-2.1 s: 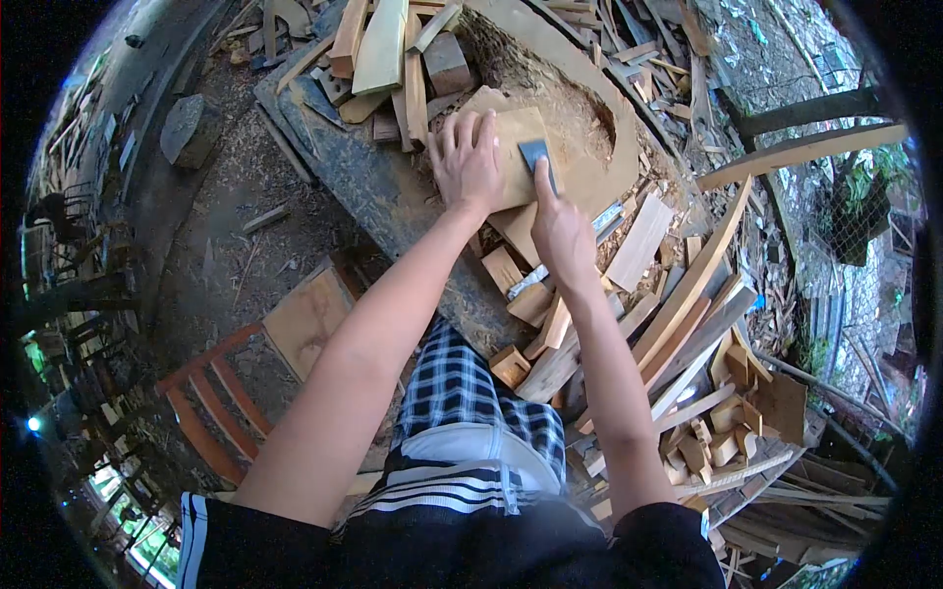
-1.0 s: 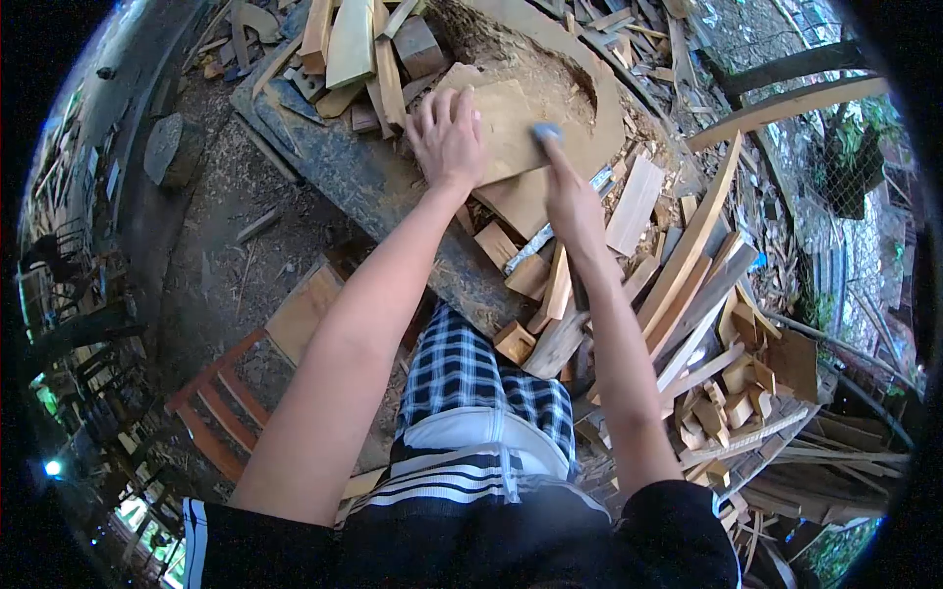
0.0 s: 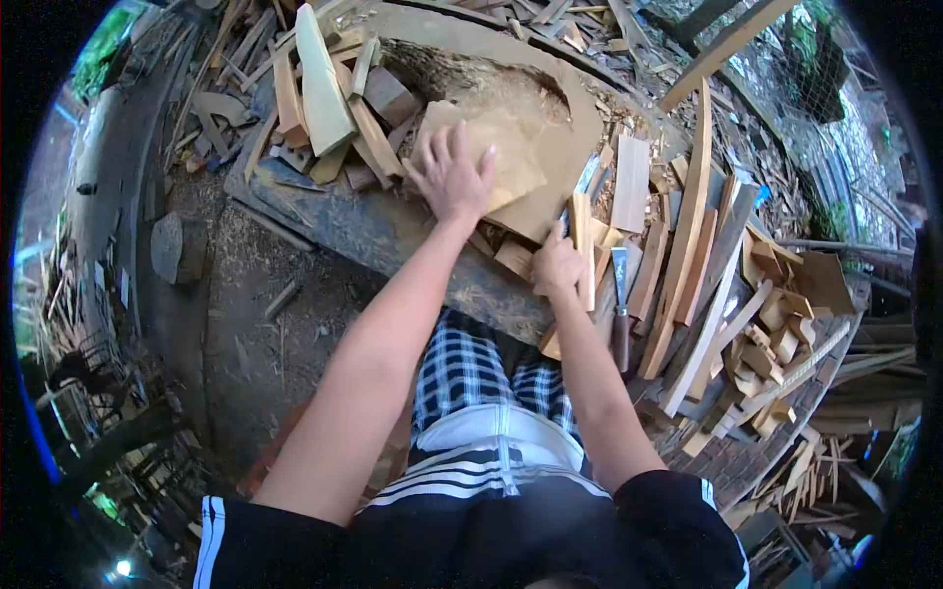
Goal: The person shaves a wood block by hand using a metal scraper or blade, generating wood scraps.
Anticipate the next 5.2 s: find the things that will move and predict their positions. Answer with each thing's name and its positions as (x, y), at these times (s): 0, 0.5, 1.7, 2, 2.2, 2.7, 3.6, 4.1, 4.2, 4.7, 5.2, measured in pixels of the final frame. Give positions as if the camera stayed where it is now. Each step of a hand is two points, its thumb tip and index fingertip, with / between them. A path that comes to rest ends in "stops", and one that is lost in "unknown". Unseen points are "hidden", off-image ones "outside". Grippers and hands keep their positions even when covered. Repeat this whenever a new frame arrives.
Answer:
square wooden block: (501, 162) (486, 191) (474, 173) stops
long flat metal blade: (575, 203) (603, 186) (477, 192) (475, 192) (473, 139) (483, 171) (486, 180) (499, 132) (502, 136) (486, 176) (484, 176)
left hand: (488, 153)/(457, 127) (489, 167)/(487, 124) (477, 209)/(473, 208) stops
right hand: (551, 244)/(557, 229) (591, 233)/(603, 215) (531, 240)/(504, 207) (524, 244)/(497, 210) (517, 202)/(494, 168) (523, 227)/(504, 194) (529, 230)/(506, 195) (530, 194)/(510, 159) (532, 188)/(513, 150) (526, 234)/(506, 200) (528, 229)/(504, 194)

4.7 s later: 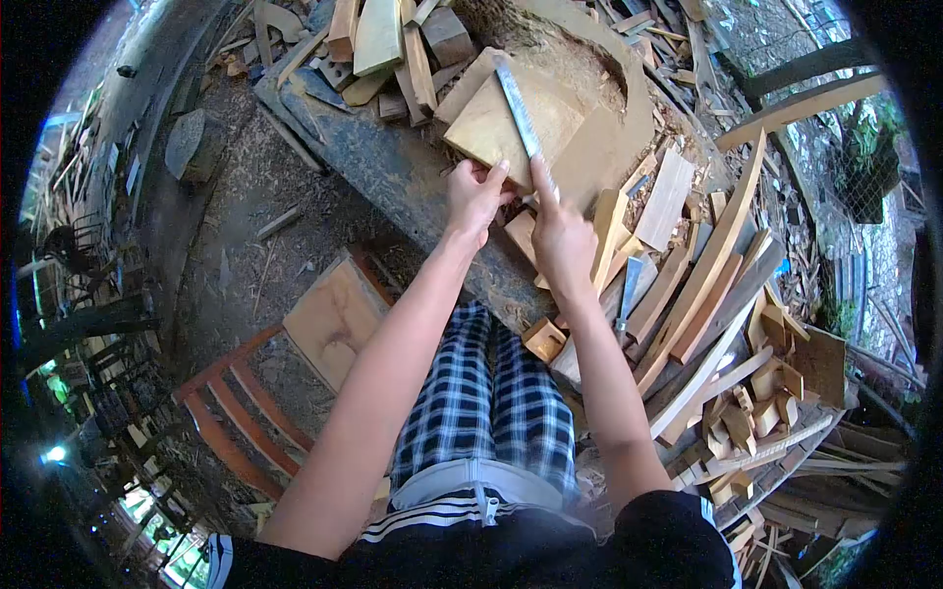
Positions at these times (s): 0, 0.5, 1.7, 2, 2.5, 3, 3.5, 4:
long flat metal blade: (525, 127) (522, 127) (530, 128) (515, 142) (529, 112) (556, 82) (561, 81) (534, 136)
left hand: (507, 161)/(500, 161) (505, 159)/(499, 161) (505, 160)/(497, 162) (505, 160)/(497, 164) (506, 160)/(497, 161) (506, 161)/(495, 159) (505, 158)/(496, 158) (476, 148)/(443, 124)
right hand: (549, 204)/(538, 161) (552, 201)/(537, 155) (551, 189)/(543, 146) (542, 212)/(530, 164) (560, 188)/(546, 142) (569, 152)/(560, 109) (572, 135)/(574, 105) (537, 200)/(547, 167)

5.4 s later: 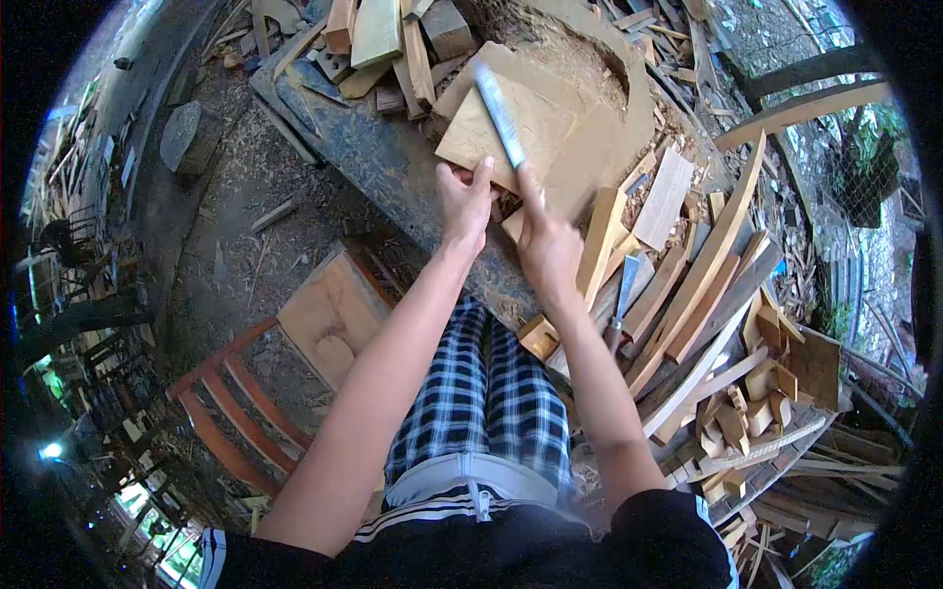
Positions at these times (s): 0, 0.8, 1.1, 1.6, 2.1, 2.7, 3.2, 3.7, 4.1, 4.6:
square wooden block: (502, 133) (503, 132) (499, 130) (524, 114) (519, 109) (520, 109) (519, 109) (518, 109) (518, 108) (548, 109)
long flat metal blade: (505, 133) (506, 141) (547, 69) (527, 133) (551, 95) (535, 111) (543, 99) (572, 69) (566, 69) (568, 120)
left hand: (491, 156)/(470, 157) (490, 155)/(469, 157) (491, 156)/(469, 155) (491, 148)/(463, 143) (520, 145)/(453, 128) (520, 144)/(449, 123) unknown
right hand: (532, 208)/(525, 162) (532, 200)/(529, 162) (561, 128)/(563, 98) (531, 195)/(558, 160) (567, 165)/(565, 126) (563, 184)/(554, 141) (572, 163)/(561, 125) (585, 133)/(583, 92) (581, 110)/(576, 80) (589, 169)/(598, 152)

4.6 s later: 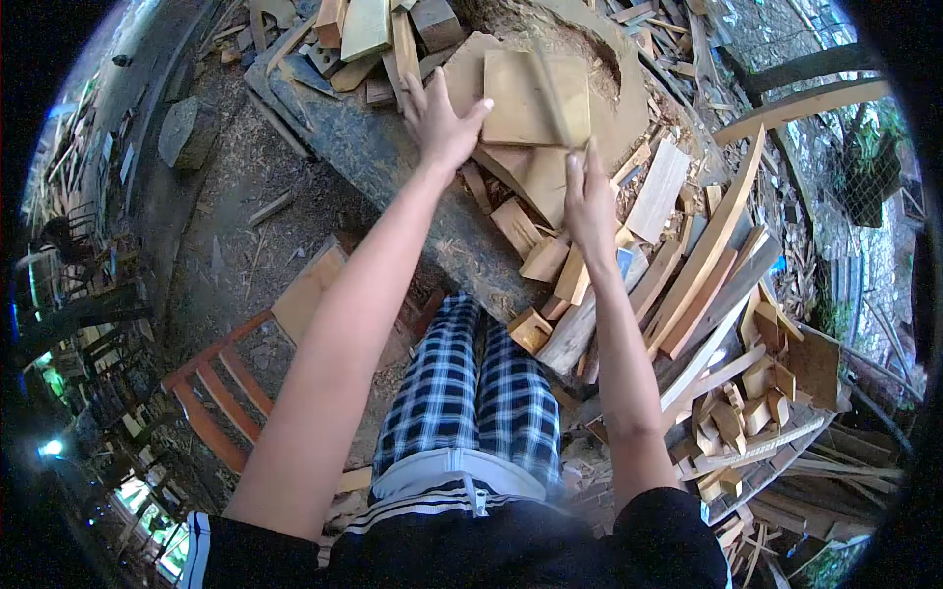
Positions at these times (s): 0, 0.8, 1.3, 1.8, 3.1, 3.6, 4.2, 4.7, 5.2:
square wooden block: (535, 99) (531, 95) (522, 95) hidden (528, 96) (526, 103) (525, 112) (514, 104) (518, 105)
long flat metal blade: (554, 109) (563, 108) (551, 71) (545, 95) (532, 100) (565, 61) (534, 119) (549, 76) (548, 90)
left hand: (481, 103)/(437, 67) (544, 135)/(475, 79) (539, 160)/(461, 79) unknown
right hand: (575, 157)/(586, 141) (569, 174)/(586, 153) (574, 138)/(565, 103) (574, 164)/(562, 121) (568, 168)/(553, 128) (584, 122)/(577, 86) (556, 181)/(566, 160) (564, 134)/(560, 105) (567, 151)/(563, 122)

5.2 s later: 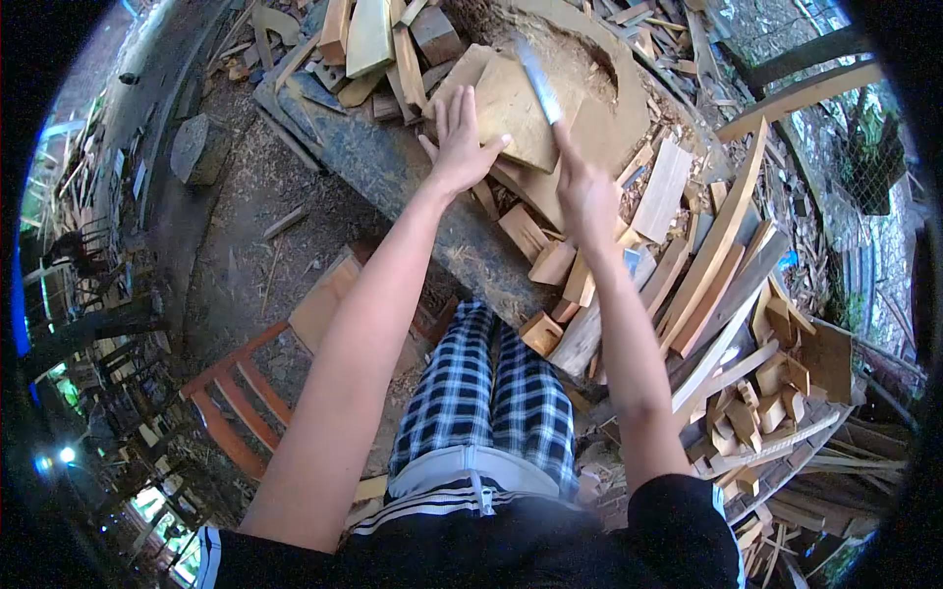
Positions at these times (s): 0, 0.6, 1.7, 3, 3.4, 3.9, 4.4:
long flat metal blade: (545, 97) (539, 99) (520, 117) (525, 117) (518, 113) (544, 77) (582, 107)
left hand: (508, 137)/(466, 84) (508, 143)/(466, 87) (507, 140)/(467, 87) (505, 142)/(465, 89) (506, 143)/(466, 91) (506, 142)/(466, 90) (494, 119)/(475, 57)
right hand: (566, 156)/(561, 127) (570, 158)/(557, 125) (560, 177)/(545, 137) (556, 186)/(547, 149) (555, 179)/(540, 147) (564, 135)/(558, 107) (579, 144)/(587, 117)

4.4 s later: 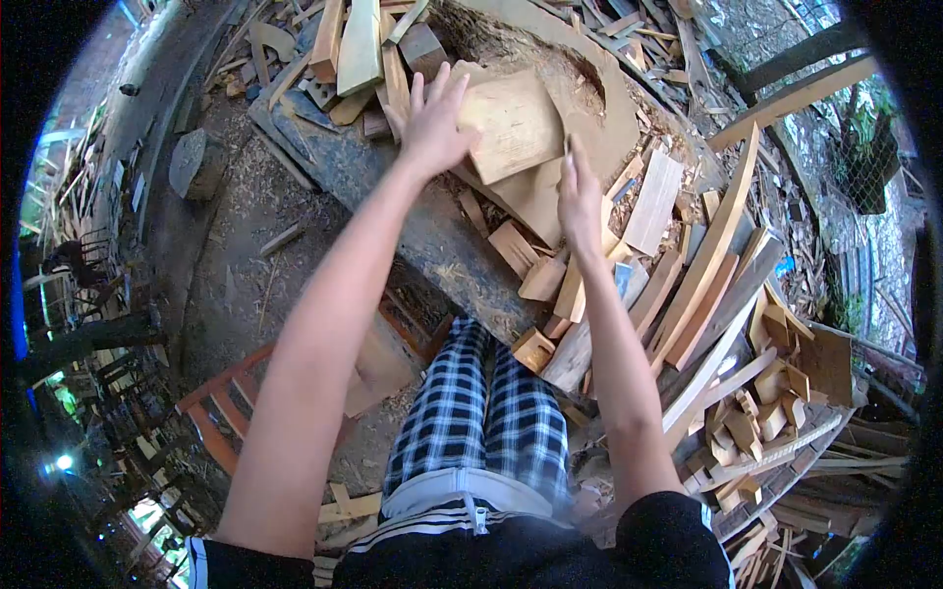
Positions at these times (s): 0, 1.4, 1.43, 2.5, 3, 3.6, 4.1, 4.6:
square wooden block: (511, 125) hidden hidden (499, 114) (500, 115) (502, 115) (504, 119) (510, 104)
long flat metal blade: (567, 121) (524, 74) (518, 87) (530, 63) (533, 55) (510, 114) (546, 65) (527, 120)
right hand: (565, 158)/(573, 131) (548, 130)/(539, 100) (546, 142)/(537, 112) (548, 124)/(541, 98) (553, 116)/(546, 81) (538, 180)/(530, 147) (563, 113)/(563, 89) (548, 168)/(552, 143)

